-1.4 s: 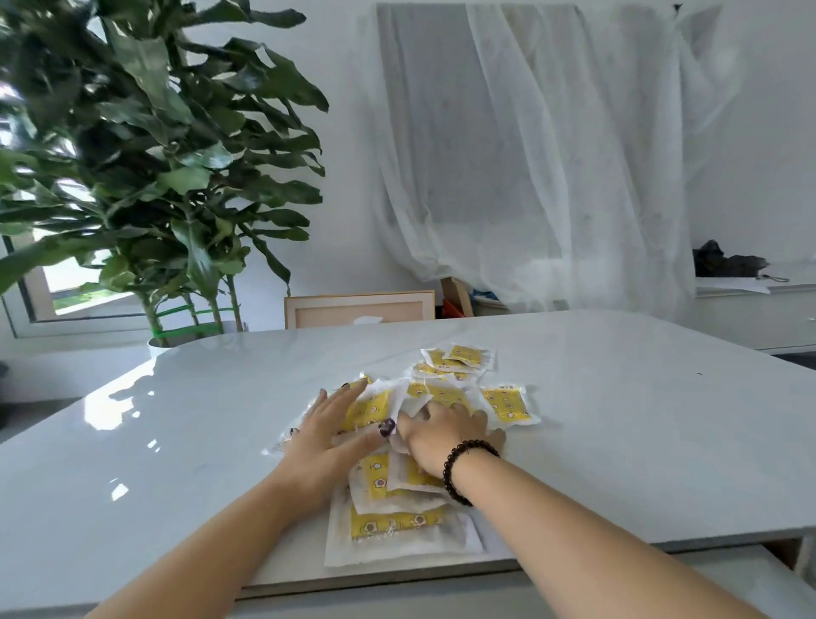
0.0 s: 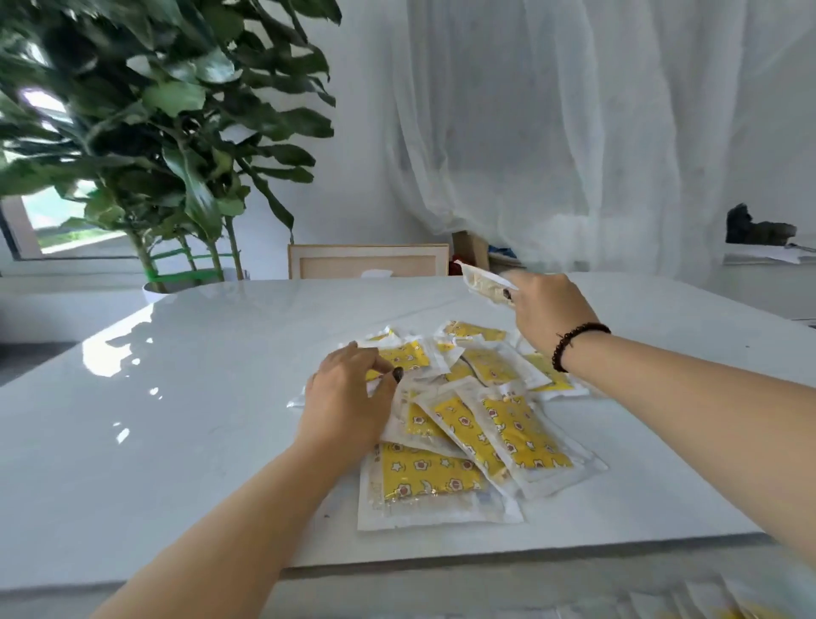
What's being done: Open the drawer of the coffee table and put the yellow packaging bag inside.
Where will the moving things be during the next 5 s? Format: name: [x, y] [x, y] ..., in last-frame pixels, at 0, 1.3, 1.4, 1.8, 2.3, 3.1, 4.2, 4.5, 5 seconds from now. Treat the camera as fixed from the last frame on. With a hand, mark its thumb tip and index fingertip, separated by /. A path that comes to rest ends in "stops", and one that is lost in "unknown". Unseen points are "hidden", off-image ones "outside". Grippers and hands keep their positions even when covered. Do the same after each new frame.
yellow packet: [488, 285] [709, 615] outside outside outside [266, 568] outside hidden hidden
yellow packet: [524, 431] hidden hidden hidden hidden [508, 417] [493, 362] hidden hidden
right hand: [529, 291]/[506, 286] outside/[731, 544] outside/[670, 559] outside [372, 596]/outside [469, 469]/[500, 408] [717, 527]/[603, 408] unknown

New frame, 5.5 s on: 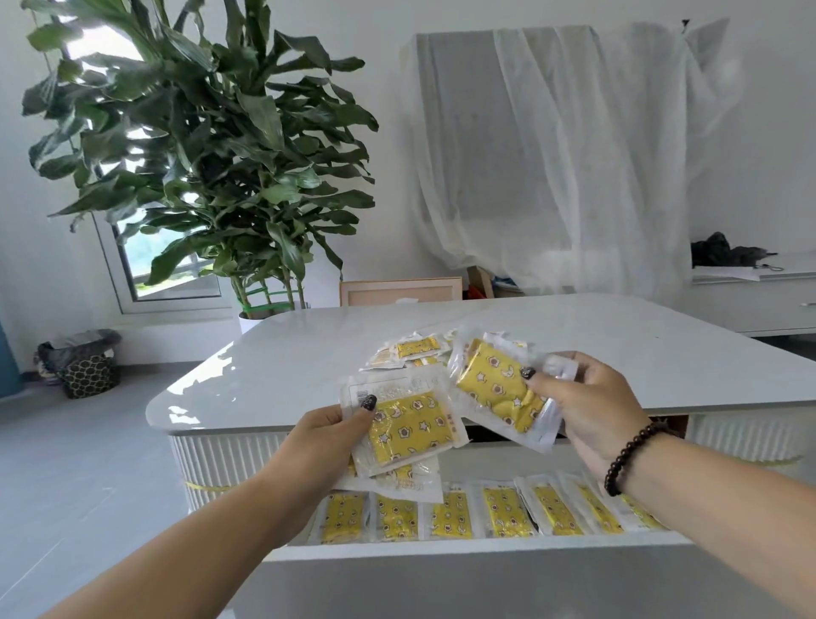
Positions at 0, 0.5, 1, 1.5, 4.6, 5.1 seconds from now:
yellow packet: [398, 479] [436, 495] [414, 520] [377, 507] hidden [351, 501]
yellow packet: [502, 385] [462, 428] [449, 457] [424, 468] [378, 437] [376, 473]
left hand: [369, 411]/[393, 430] [419, 393]/[448, 427] [423, 453]/[423, 469] [401, 451]/[394, 457] [375, 456]/[333, 418] [336, 516]/[341, 491]
right hand: [521, 380]/[524, 368] [469, 406]/[481, 399] [453, 433]/[449, 393] [418, 465]/[444, 454] [377, 442]/[395, 440] unknown

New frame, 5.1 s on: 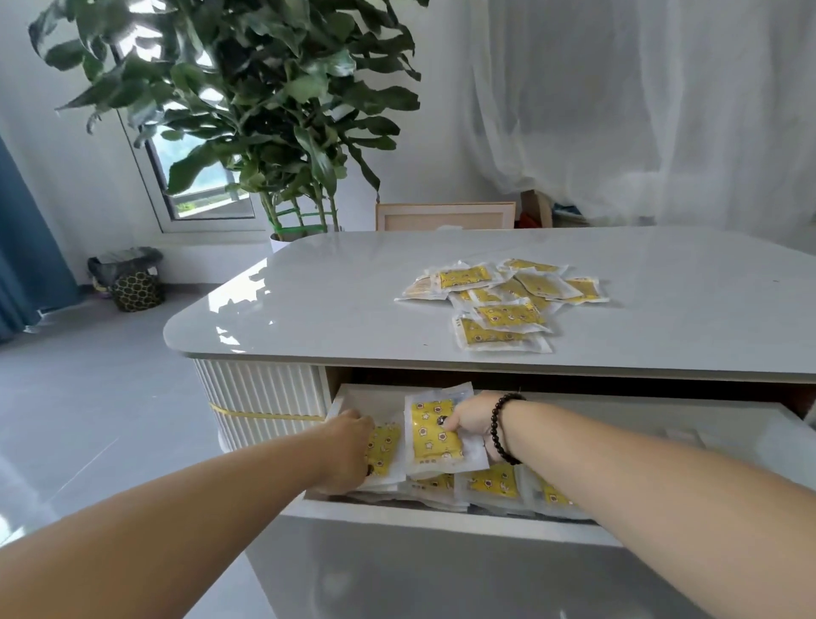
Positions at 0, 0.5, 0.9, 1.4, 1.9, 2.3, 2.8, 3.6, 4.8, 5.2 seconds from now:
yellow packet: [380, 451] [373, 475] [373, 470] [364, 448] stops
yellow packet: [411, 416] [409, 446] stops
yellow packet: [491, 334] [491, 334] [491, 334] [491, 334] [491, 334] [491, 334] [491, 346] [540, 377] [498, 396] [489, 380]
yellow packet: [510, 315] [510, 315] [510, 315] [510, 315] [510, 315] [510, 315] [503, 320] [538, 312] [508, 371] [496, 368]
left hand: [363, 461]/[370, 432] [374, 481]/[364, 454] [374, 480]/[368, 447] [390, 421]/[389, 401] [441, 346]/[427, 336] [474, 321]/[447, 332] [465, 325]/[456, 326] [524, 342]/[509, 323] [495, 386]/[494, 336] [499, 378]/[497, 362]

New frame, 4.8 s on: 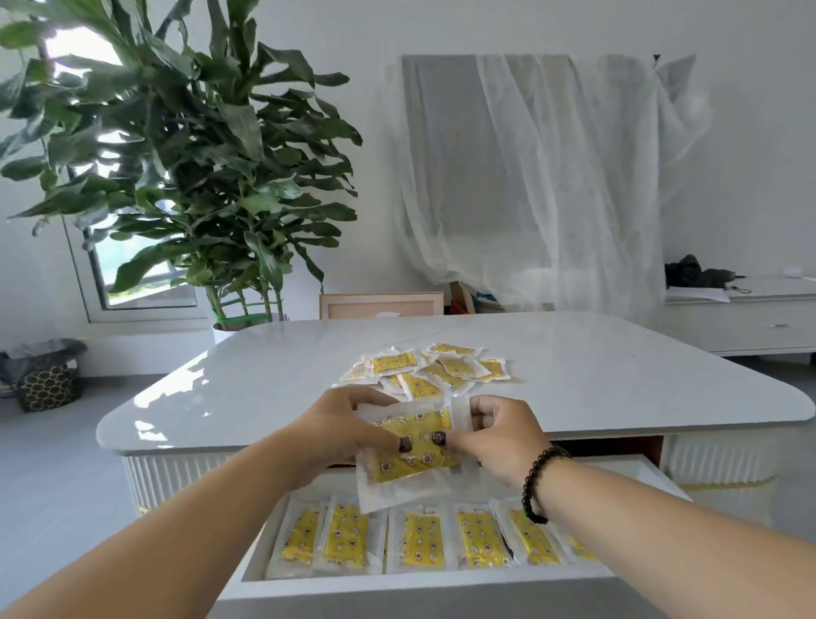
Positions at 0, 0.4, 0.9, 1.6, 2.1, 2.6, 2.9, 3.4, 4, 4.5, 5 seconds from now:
yellow packet: [405, 466] [403, 454] [366, 398] [370, 394] [383, 403] [378, 410] stops
yellow packet: [413, 444] [408, 443] [366, 396] [368, 392] [382, 402] hidden hidden hidden hidden hidden hidden
yellow packet: [441, 374] [441, 374] [441, 374] [429, 367] [405, 379] [420, 380] [425, 387] [458, 396] [427, 350] [422, 385] [413, 389]
left hand: [401, 457]/[401, 417] [409, 451]/[408, 438] [363, 391]/[340, 380] [362, 390]/[372, 374] [380, 365]/[394, 386] [381, 393]/[393, 395] [379, 396]/[392, 392] [381, 395]/[395, 387] [383, 388]/[395, 390] [400, 390]/[406, 393] [406, 407]/[406, 396]
right hand: [436, 439]/[447, 433] [420, 417]/[427, 406] [440, 400]/[454, 388] [444, 387]/[438, 383] [415, 394]/[415, 399] [423, 377]/[429, 361] [418, 394]/[451, 379] [446, 415]/[470, 397] [444, 358]/[445, 338] [418, 380]/[427, 377] [415, 379]/[426, 367]

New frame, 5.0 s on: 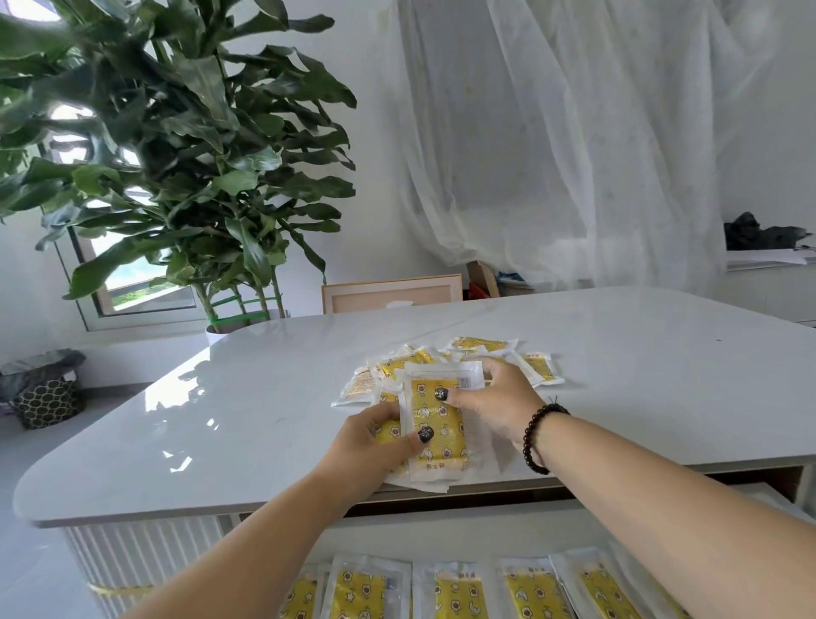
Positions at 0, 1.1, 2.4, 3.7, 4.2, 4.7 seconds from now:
yellow packet: [389, 447] [404, 455] outside [409, 608] [403, 609] [399, 603]
yellow packet: [439, 421] [437, 376] [542, 607] [537, 581] [548, 583] [503, 604]
left hand: [428, 438]/[427, 420] [418, 403]/[429, 395] [409, 608]/[435, 606] outside/[453, 601] outside/[470, 606] outside/[463, 610]
right hand: [439, 394]/[452, 374] [460, 380]/[455, 357] outside/[539, 596] [537, 603]/[539, 583] [550, 593]/[558, 591] [507, 599]/[525, 600]

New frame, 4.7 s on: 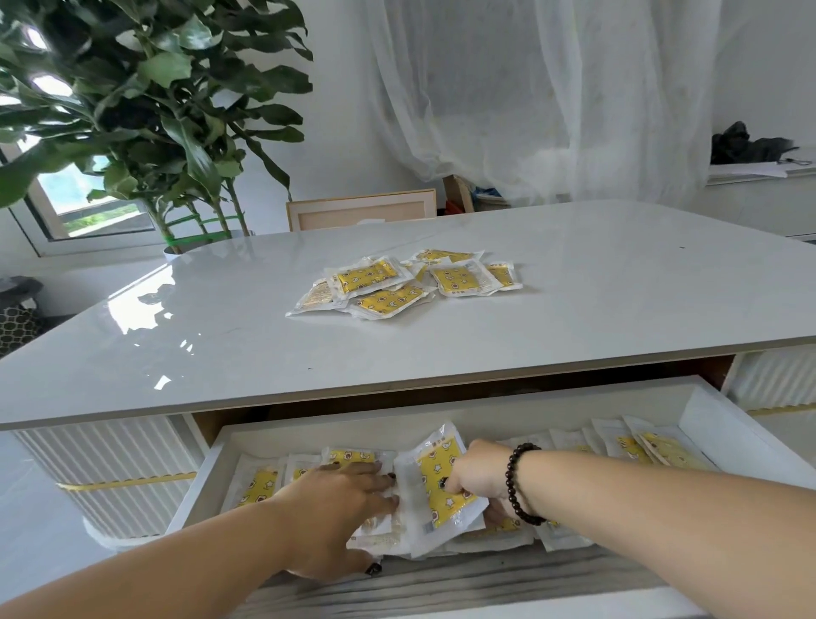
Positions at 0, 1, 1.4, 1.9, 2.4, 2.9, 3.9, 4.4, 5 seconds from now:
yellow packet: [389, 299] [389, 299] [389, 299] [396, 299] [382, 341] [349, 356] [257, 319] [301, 261] [377, 358]
yellow packet: [456, 278] [456, 278] [456, 278] [445, 292] [446, 347] [455, 350] [489, 279] [431, 393] [462, 531]
yellow packet: [500, 274] [500, 274] [495, 278] [490, 281] [507, 323] [518, 328] hidden hidden hidden
yellow packet: [365, 274] [365, 274] [365, 274] [358, 283] [358, 292] [358, 292] [358, 292] hidden hidden
left hand: [383, 553]/[411, 488] [357, 340]/[365, 350] [384, 322]/[360, 277] [355, 317]/[376, 306] [311, 343]/[343, 329] [293, 373]/[310, 340] [223, 336]/[235, 329] [262, 292]/[257, 274] [323, 352]/[313, 354]
right hand: [451, 478]/[465, 477] [440, 354]/[443, 360] [438, 303]/[464, 268] [447, 300]/[454, 305] [475, 399]/[463, 354] [504, 390]/[463, 338] [553, 266]/[534, 263] [453, 271]/[482, 327] [464, 400]/[498, 416]

